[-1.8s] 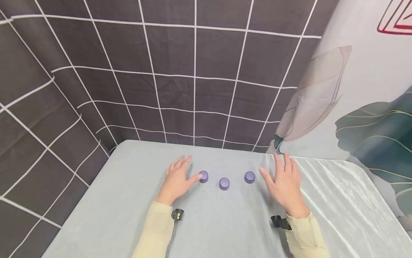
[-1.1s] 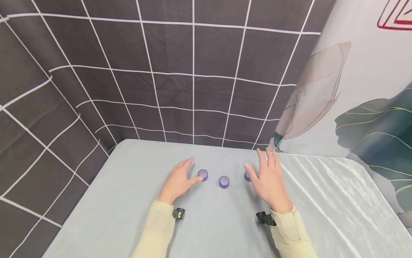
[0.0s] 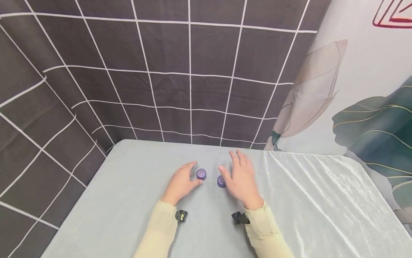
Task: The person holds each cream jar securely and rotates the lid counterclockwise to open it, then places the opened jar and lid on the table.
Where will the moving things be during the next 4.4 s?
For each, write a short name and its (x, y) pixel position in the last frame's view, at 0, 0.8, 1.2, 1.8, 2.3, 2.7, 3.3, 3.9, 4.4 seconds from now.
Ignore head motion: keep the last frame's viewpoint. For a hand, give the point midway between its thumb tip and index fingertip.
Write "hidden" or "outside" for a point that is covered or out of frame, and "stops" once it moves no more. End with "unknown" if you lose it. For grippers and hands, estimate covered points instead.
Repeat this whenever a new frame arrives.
right hand: (229, 160) (219, 163) unknown

